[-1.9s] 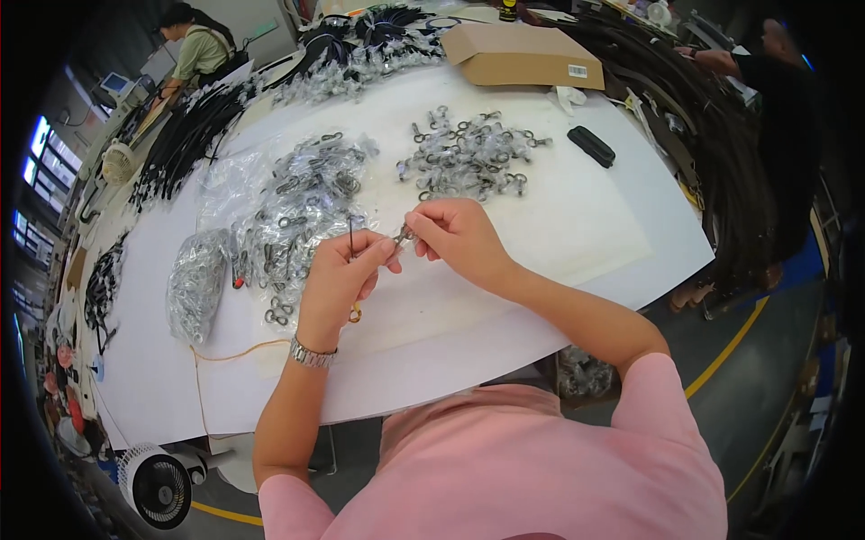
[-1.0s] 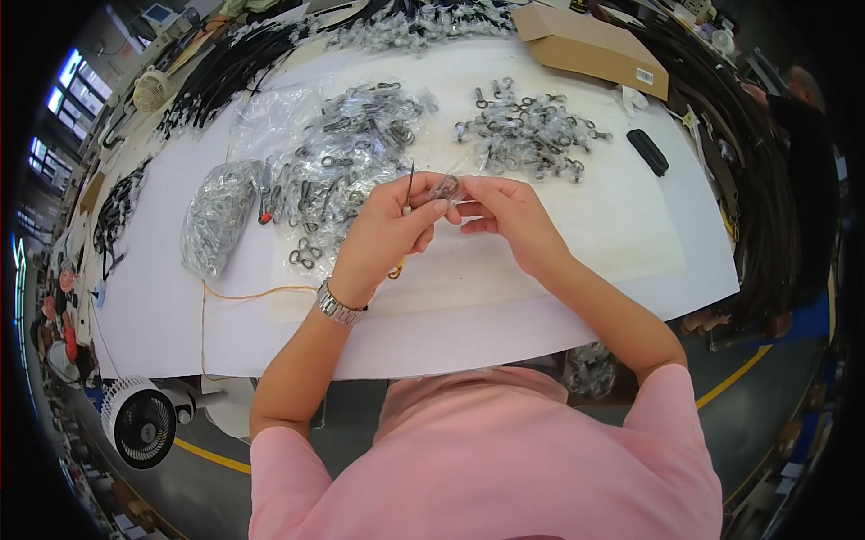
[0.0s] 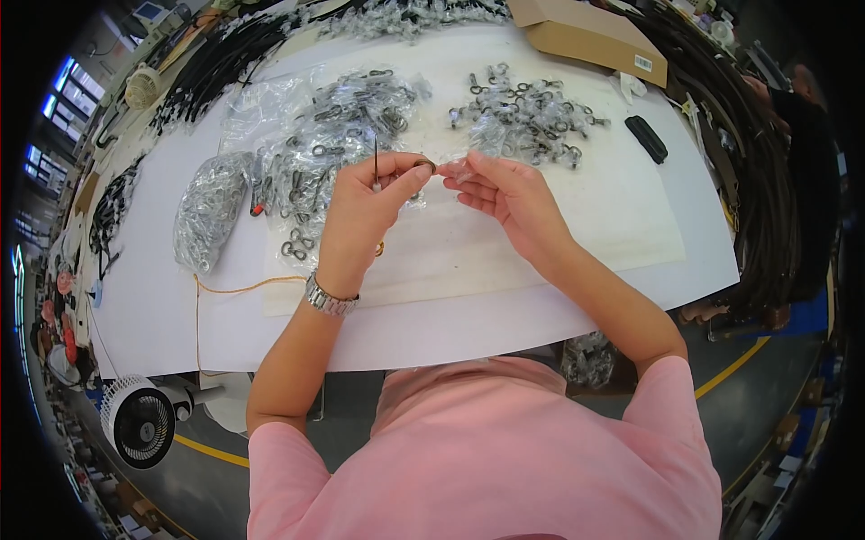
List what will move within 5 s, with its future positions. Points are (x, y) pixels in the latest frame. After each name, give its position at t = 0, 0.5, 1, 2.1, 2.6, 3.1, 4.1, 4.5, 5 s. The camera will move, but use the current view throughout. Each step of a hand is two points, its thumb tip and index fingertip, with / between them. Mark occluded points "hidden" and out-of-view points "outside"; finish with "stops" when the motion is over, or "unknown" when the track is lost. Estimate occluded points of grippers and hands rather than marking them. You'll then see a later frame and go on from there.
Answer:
thin pointed tool with yellow handle: (376, 166) (359, 171) (397, 180) (391, 175) (391, 179) (432, 164) hidden hidden (418, 193)
metal swivel snap hook: (423, 166) (430, 166) (447, 170) (446, 188) (450, 207) (440, 204) (447, 184) (460, 173) hidden
small clear plastic sleeve: (461, 171) (456, 171) (454, 167) (427, 172) (433, 177) (416, 181) (448, 180) (449, 164) hidden
left hand: (420, 171)/(425, 168) (415, 161)/(418, 160) (435, 175)/(431, 185) (437, 183)/(431, 184) (435, 197)/(440, 188) (407, 183)/(426, 163) (426, 195)/(455, 174) (424, 178)/(443, 161) (403, 191)/(415, 177)
right hand: (478, 150)/(456, 166) (473, 155)/(452, 169) (473, 157)/(448, 163) (442, 195)/(436, 206) (454, 197)/(439, 217) (448, 206)/(442, 222) (456, 185)/(439, 214) (477, 160)/(460, 174) (511, 525)/outside

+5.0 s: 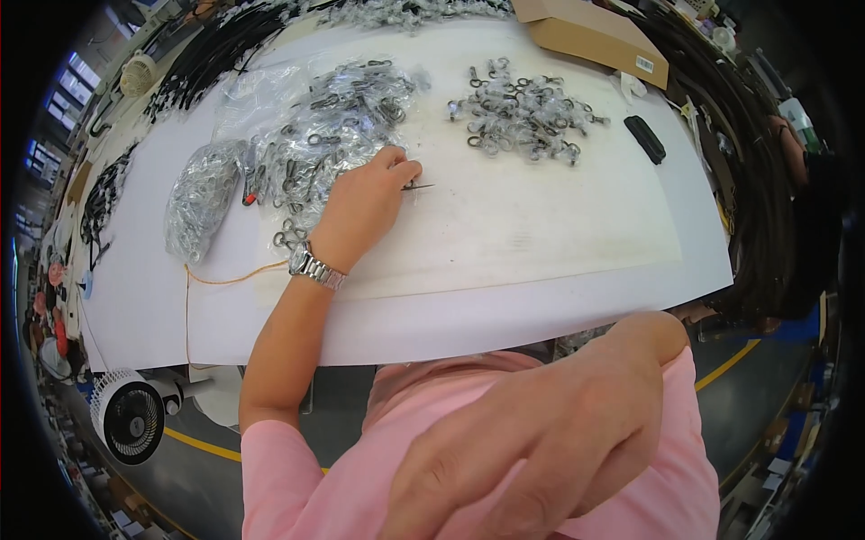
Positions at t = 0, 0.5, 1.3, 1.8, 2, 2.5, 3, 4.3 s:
thin pointed tool with yellow handle: (415, 186) (412, 191) (401, 193) (393, 194) (405, 167) (395, 162) (388, 152) (398, 164)
metal swivel snap hook: hidden hidden hidden (434, 186) (431, 184) (444, 188) (449, 178) (444, 172)
small clear plastic sleeve: hidden hidden hidden (419, 191) (417, 184) (424, 190) (411, 188) (464, 141)
left hand: (400, 184)/(412, 169) (404, 195)/(410, 179) (414, 199)/(413, 186) (419, 188)/(421, 179) (412, 174)/(417, 168) (424, 166)/(423, 180) (419, 156)/(423, 163) (432, 176)/(441, 175)
right hand: (518, 523)/outside (584, 522)/outside (537, 265)/(502, 268) (435, 193)/(435, 181) (436, 193)/(441, 197) (443, 198)/(441, 203) (446, 184)/(445, 187) (464, 140)/(452, 146)

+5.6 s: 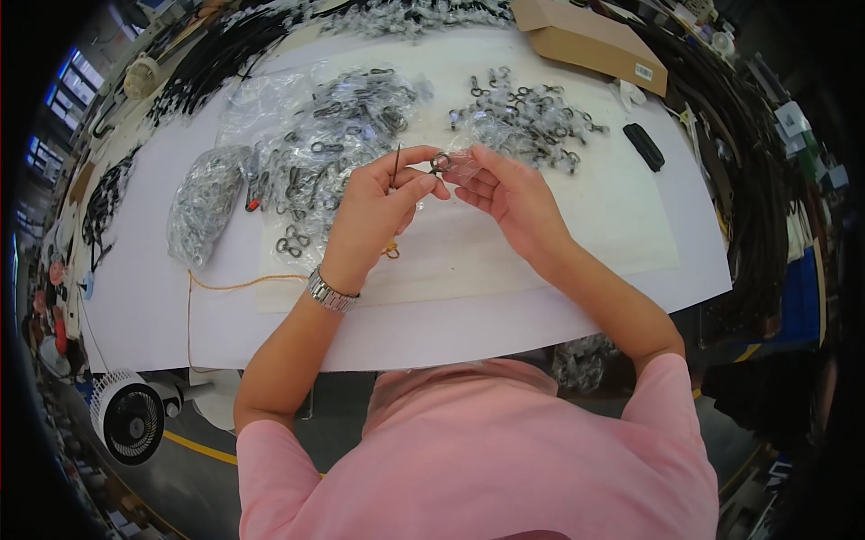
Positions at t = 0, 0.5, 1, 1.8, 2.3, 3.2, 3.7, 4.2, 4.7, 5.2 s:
thin pointed tool with yellow handle: (396, 167) (387, 168) (392, 172) (405, 177) (389, 161) (426, 163) (419, 152) hidden hidden hidden
metal swivel snap hook: (438, 165) (429, 167) (434, 173) (444, 168) (452, 171) (423, 185) (429, 181) (442, 176) (457, 159) hidden
small clear plastic sleeve: (461, 166) (461, 159) (462, 169) (450, 162) (462, 141) (414, 178) (405, 165) (438, 175) (446, 156) hidden
left hand: (433, 180)/(436, 156) (431, 175)/(436, 176) (431, 174)/(439, 163) (437, 176)/(441, 157) (424, 163)/(438, 157) (426, 189)/(434, 180) (405, 174)/(424, 159) (432, 189)/(451, 168) (427, 164)/(440, 154) (357, 118)/(369, 123)
right hand: (485, 144)/(456, 157) (487, 142)/(461, 156) (481, 145)/(461, 162) (475, 153)/(449, 169) (462, 159)/(443, 168) (430, 212)/(434, 212) (446, 190)/(448, 213) (455, 181)/(453, 199) (462, 161)/(451, 171) (418, 194)/(417, 177)

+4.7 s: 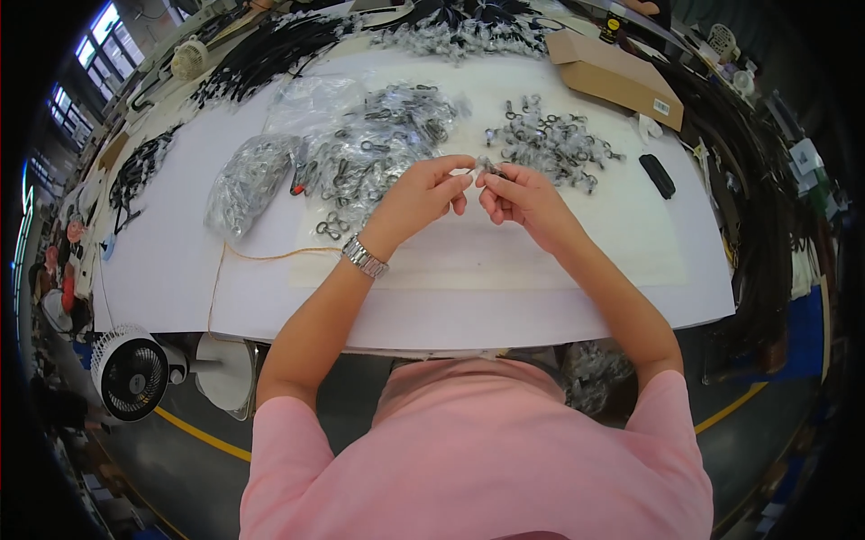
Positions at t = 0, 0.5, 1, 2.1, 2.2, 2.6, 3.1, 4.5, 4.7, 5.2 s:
thin pointed tool with yellow handle: hidden hidden hidden hidden (414, 162) (392, 132) (445, 150) (460, 181) (449, 181) (488, 202)
metal swivel snap hook: hidden (443, 194) (451, 168) (459, 164) (450, 165) (449, 190) (463, 182) (483, 195) (498, 229) (520, 204)
small clear plastic sleeve: hidden hidden (453, 181) (447, 179) (440, 179) (449, 182) (462, 185) (488, 210) (468, 202) (512, 169)
left hand: (464, 170)/(475, 163) (405, 123)/(414, 130) (417, 133)/(419, 141) (443, 167)/(442, 167) (436, 166)/(436, 166) (412, 145)/(421, 134) (460, 168)/(464, 161) (471, 193)/(458, 206) (464, 193)/(448, 208) (500, 203)/(486, 213)
right hand: (495, 170)/(484, 179) (451, 199)/(452, 184) (467, 163)/(470, 166) (461, 166)/(464, 168) (455, 168)/(458, 169) (460, 171)/(473, 138) (470, 187)/(472, 190) (479, 200)/(480, 205) (475, 203)/(474, 213) (512, 165)/(501, 159)

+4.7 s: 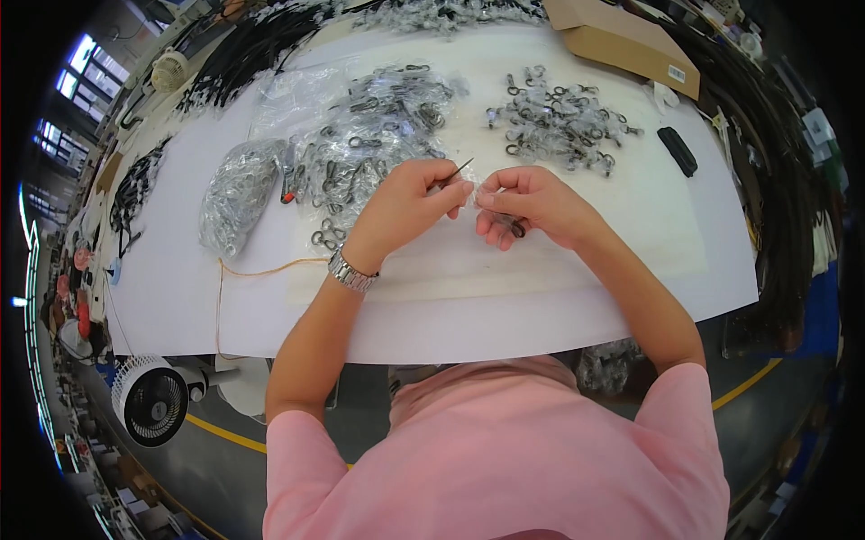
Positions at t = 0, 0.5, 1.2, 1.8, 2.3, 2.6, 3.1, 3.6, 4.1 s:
thin pointed tool with yellow handle: (453, 174) (498, 195) (493, 193) (444, 161) (423, 156) (437, 165) (440, 166) (455, 164) (475, 160)
metal swivel snap hook: (511, 223) (534, 191) (501, 192) (472, 172) (467, 166) (477, 173) (482, 170) (487, 169) (510, 202)
small clear plastic sleeve: (476, 197) (523, 154) (503, 164) (518, 163) (494, 169) (509, 157) (497, 165) (486, 158) hidden
left hand: (470, 187)/(454, 204) (512, 196)/(496, 206) (499, 199)/(500, 189) (475, 176)/(483, 168) (463, 160)/(465, 156) (472, 168)/(474, 164) (472, 164)/(471, 167) (476, 166)/(474, 185) (494, 180)/(486, 191)
right hand: (484, 197)/(484, 207) (522, 150)/(510, 144) (514, 157)/(497, 153) (515, 148)/(511, 153) (503, 157)/(495, 164) (519, 149)/(502, 148) (510, 157)/(491, 153) (500, 157)/(483, 148) (505, 180)/(493, 178)

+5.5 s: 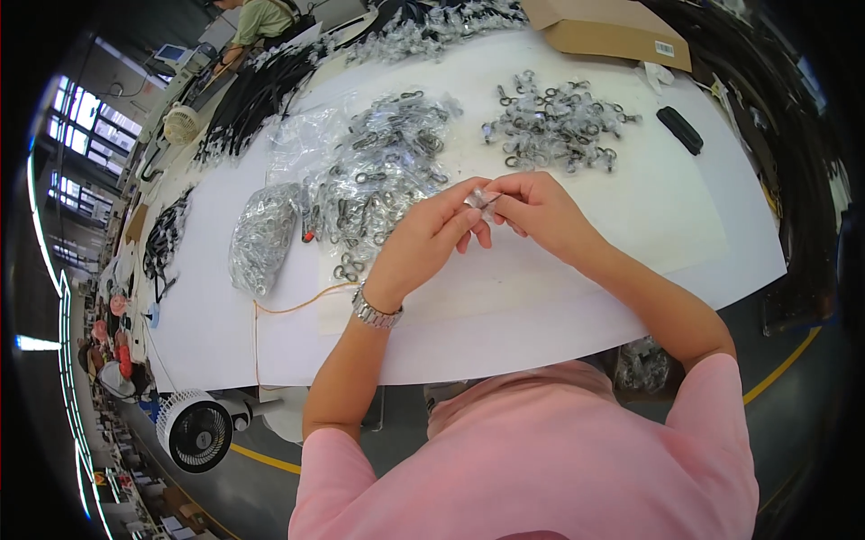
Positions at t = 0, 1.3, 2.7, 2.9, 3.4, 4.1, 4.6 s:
thin pointed tool with yellow handle: hidden (448, 161) (376, 149) (379, 151) (390, 156) (444, 173) (448, 187)
metal snap hook in clear plastic: hidden hidden (458, 210) (454, 195) (459, 204) (458, 189) (470, 211)
left hand: (474, 209)/(490, 184) (456, 165)/(468, 171) (388, 153)/(403, 152) (391, 155)/(405, 155) (401, 160)/(415, 160) (458, 182)/(460, 186) (471, 197)/(464, 204)

